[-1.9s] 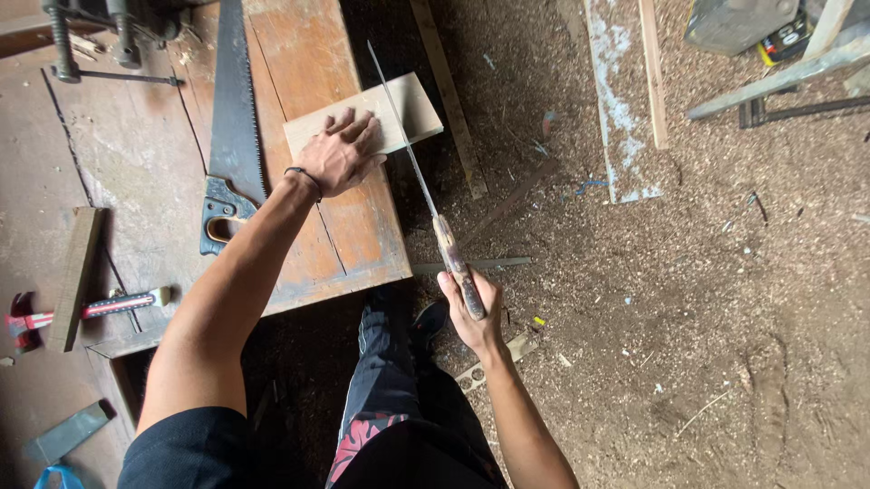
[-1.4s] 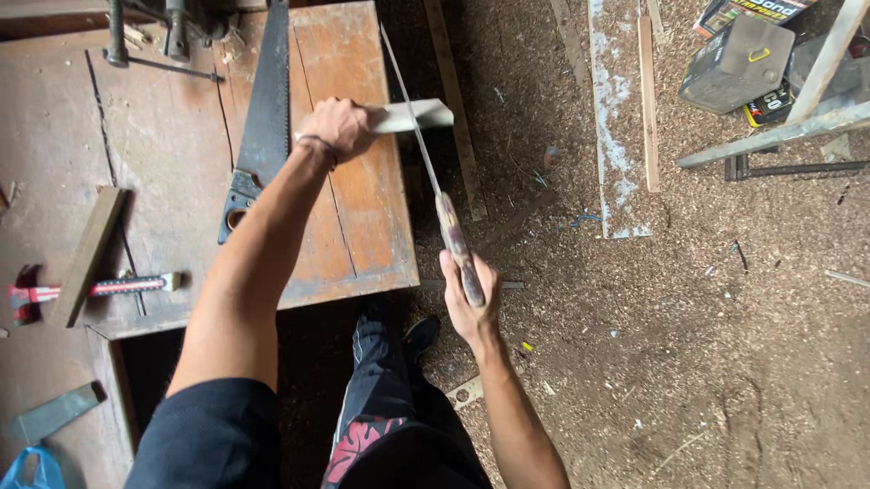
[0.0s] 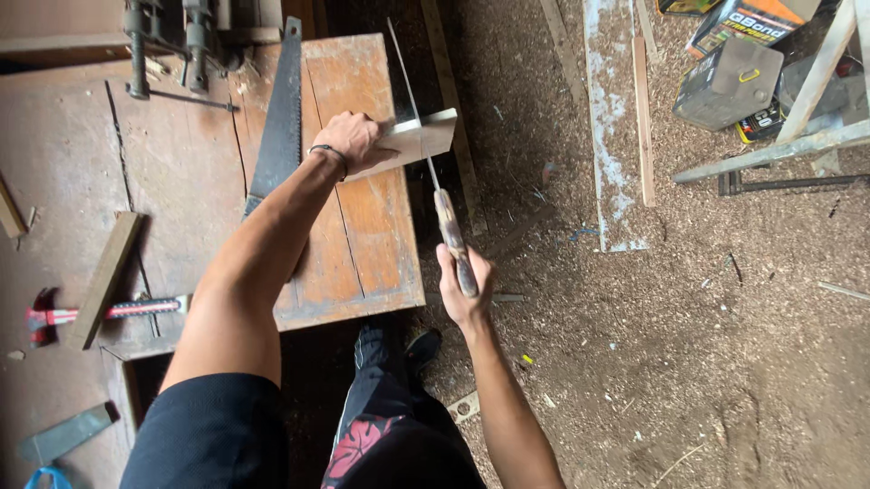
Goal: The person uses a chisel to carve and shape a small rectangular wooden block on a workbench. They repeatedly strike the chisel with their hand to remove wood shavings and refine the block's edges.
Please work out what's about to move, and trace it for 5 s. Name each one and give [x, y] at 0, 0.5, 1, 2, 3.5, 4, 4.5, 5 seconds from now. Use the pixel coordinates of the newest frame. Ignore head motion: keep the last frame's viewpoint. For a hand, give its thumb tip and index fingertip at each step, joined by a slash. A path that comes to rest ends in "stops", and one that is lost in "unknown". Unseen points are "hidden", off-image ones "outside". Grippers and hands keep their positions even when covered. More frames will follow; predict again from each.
small rectangular wooden board: [391, 143] [388, 144] [388, 146] [389, 170] [382, 161] [385, 151] stops
hand saw with worn wooden handle: [434, 177] [432, 178] [428, 176] [445, 248] [440, 229] [432, 182] [422, 140] [412, 90]
left hand: [396, 154]/[390, 123] [394, 155]/[386, 124] [393, 160]/[382, 123] [393, 180]/[386, 129] [399, 162]/[373, 123] [391, 143]/[379, 114] [391, 137]/[381, 108] [390, 144]/[381, 113]
right hand: [443, 248]/[443, 268] [444, 254]/[444, 275] [438, 246]/[438, 267] [455, 312]/[452, 327] [455, 297]/[453, 312] [445, 243]/[442, 265] [430, 179]/[425, 201] [420, 102]/[412, 130]

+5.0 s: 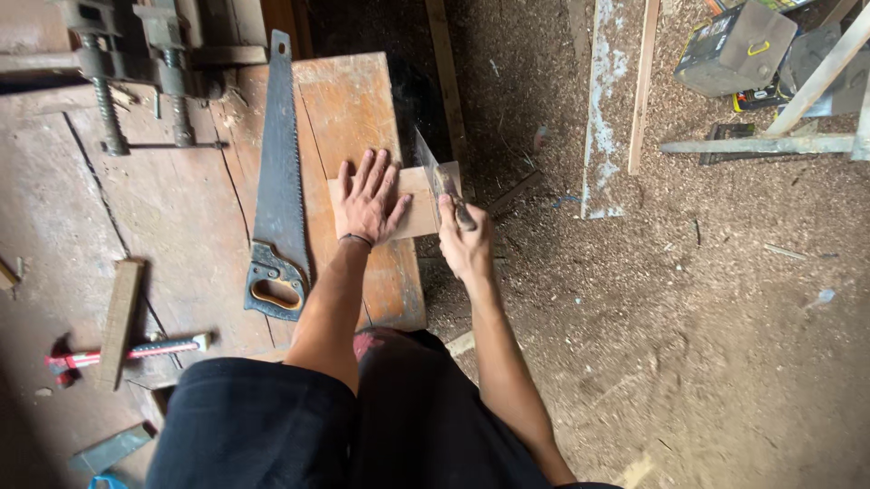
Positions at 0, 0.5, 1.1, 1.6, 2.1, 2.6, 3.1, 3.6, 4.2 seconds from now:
hand saw with worn wooden handle: [438, 183] [443, 186] [460, 220] [451, 182] [437, 195] [452, 206] [439, 193] [451, 202] [428, 176]
right hand: [447, 198]/[440, 223] [451, 208]/[447, 231] [489, 253]/[489, 279] [467, 221]/[463, 240] [443, 224]/[443, 242] [462, 233]/[462, 257] [452, 215]/[452, 241] [469, 227]/[469, 254] [429, 193]/[432, 218]

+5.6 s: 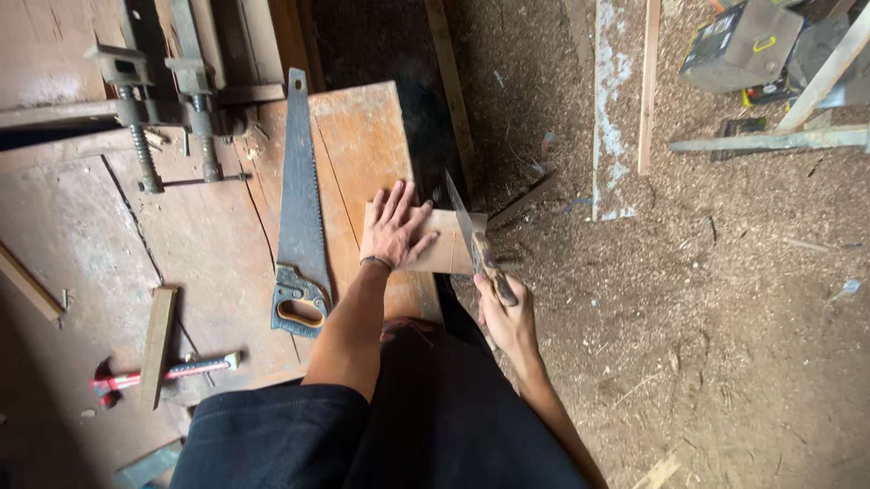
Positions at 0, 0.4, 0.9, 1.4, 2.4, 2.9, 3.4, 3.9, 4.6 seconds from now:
small rectangular wooden board: [426, 239] [418, 210] [415, 209] [415, 205] [415, 210] [413, 210] [421, 219] [419, 210] [422, 208]
hand saw with worn wooden handle: [474, 242] [459, 210] [455, 194] [458, 190] [448, 189] [443, 177] [455, 181] [460, 185] [472, 201]
left hand: [435, 233]/[429, 200] [425, 205]/[406, 174] [424, 206]/[404, 173] [423, 205]/[404, 173] [424, 204]/[404, 171] [422, 203]/[402, 171] [434, 211]/[417, 173] [430, 201]/[412, 166] [429, 197]/[408, 162]
right hand: [481, 271]/[480, 285] [468, 248]/[473, 266] [461, 212]/[471, 237] [461, 216]/[467, 234] [450, 199]/[454, 218] [451, 196]/[449, 206] [461, 205]/[462, 218] [468, 207]/[468, 221] [482, 213]/[480, 229]

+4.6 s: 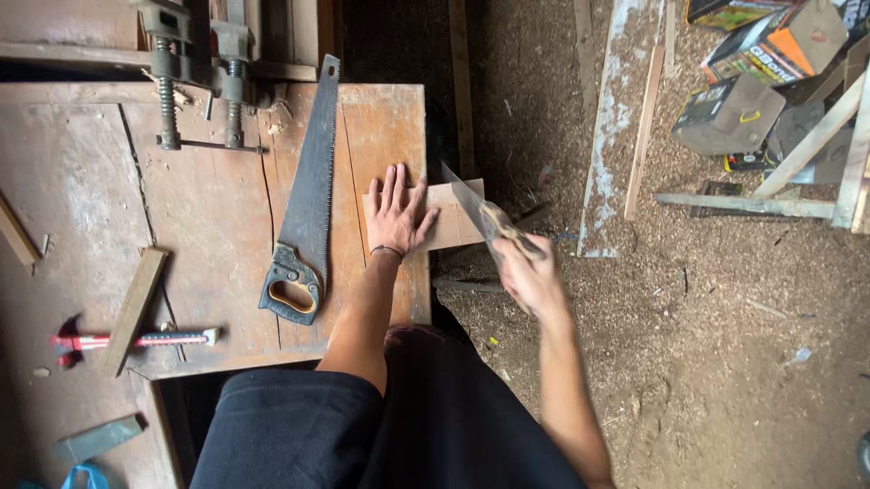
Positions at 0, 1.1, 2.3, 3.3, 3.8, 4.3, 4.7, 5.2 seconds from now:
small rectangular wooden board: [428, 216] [427, 212] [424, 207] [431, 236] [431, 236] [429, 235] [429, 233] [420, 189]
hand saw with worn wooden handle: [485, 216] [489, 209] [452, 171] [464, 207] [463, 196] [466, 192] [470, 224] [464, 195]
left hand: [438, 206]/[424, 170] [436, 205]/[422, 171] [431, 205]/[417, 171] [439, 231]/[424, 195] [436, 230]/[419, 193] [437, 229]/[418, 193] [437, 225]/[417, 191] [424, 182]/[401, 148]
right hand: [493, 229]/[488, 244] [494, 233]/[492, 244] [452, 200]/[456, 211] [459, 227]/[464, 241] [453, 192]/[463, 217] [453, 184]/[457, 208] [474, 252]/[473, 261] [472, 238]/[473, 253]

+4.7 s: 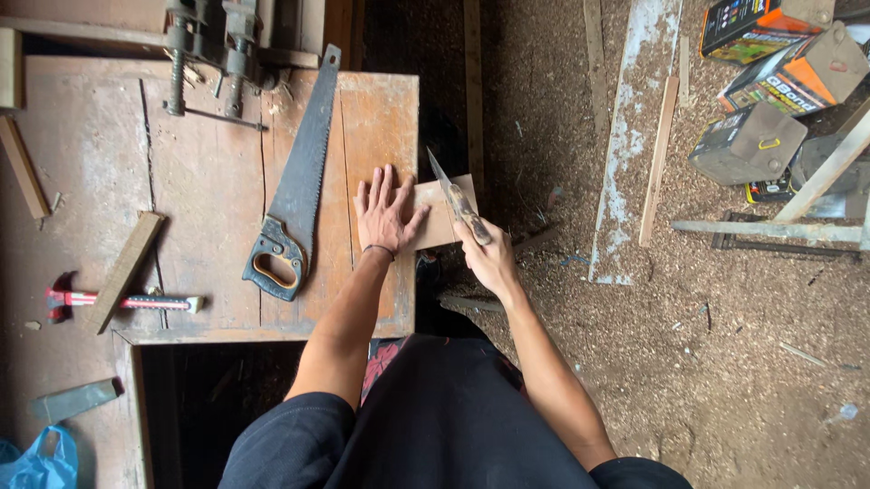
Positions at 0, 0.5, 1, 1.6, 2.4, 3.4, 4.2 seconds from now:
small rectangular wooden board: [420, 215] [412, 171] [411, 166] [412, 163] [408, 132] [413, 118] [398, 112]
hand saw with worn wooden handle: [457, 198] [450, 166] [461, 183] [488, 184] [459, 178] [451, 158] [465, 177]
left hand: [427, 206]/[410, 174] [415, 162]/[396, 132] [414, 155]/[399, 127] [427, 202]/[397, 129] [398, 144]/[377, 145] [403, 130]/[396, 117] [399, 121]/[390, 108]
right hand: [459, 226]/[460, 238] [457, 210]/[459, 226] [473, 236]/[473, 253] [476, 237]/[487, 259] [463, 237]/[462, 252] [449, 213]/[448, 233] [473, 228]/[471, 247]

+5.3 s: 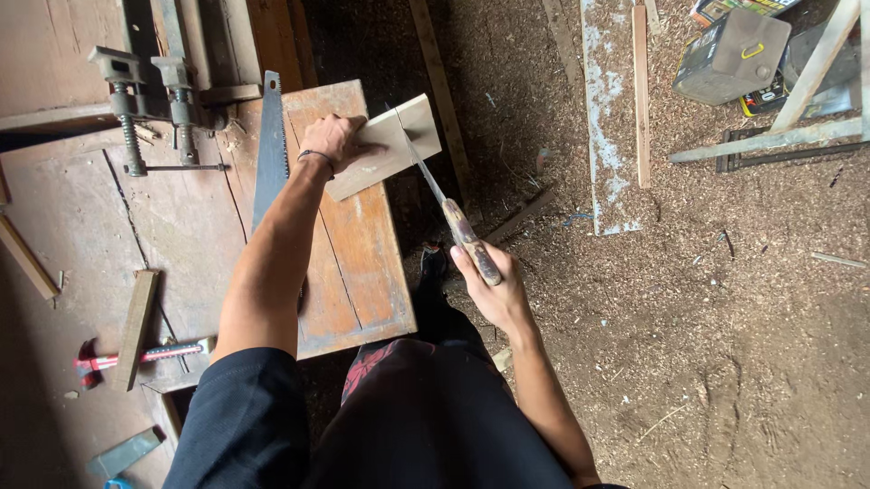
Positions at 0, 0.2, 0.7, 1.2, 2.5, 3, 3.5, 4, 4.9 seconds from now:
small rectangular wooden board: [381, 147] [377, 147] [387, 173] [378, 161] [370, 167] [374, 162] [372, 166] [375, 169] [370, 160]
hand saw with worn wooden handle: [442, 201] [443, 193] [447, 214] [426, 215] [411, 184] [426, 222] [399, 147] [411, 188] [397, 140]
left hand: [383, 156]/[355, 137] [387, 155]/[357, 133] [385, 176]/[362, 138] [371, 164]/[349, 138] [374, 149]/[356, 125] stops
right hand: [458, 250]/[463, 270] [460, 235]/[467, 259] [452, 243]/[455, 262] [434, 277]/[446, 294] [418, 207]/[422, 226] [438, 264]/[444, 286] [395, 130]/[408, 168] [414, 196]/[418, 208] [400, 120]/[409, 162]

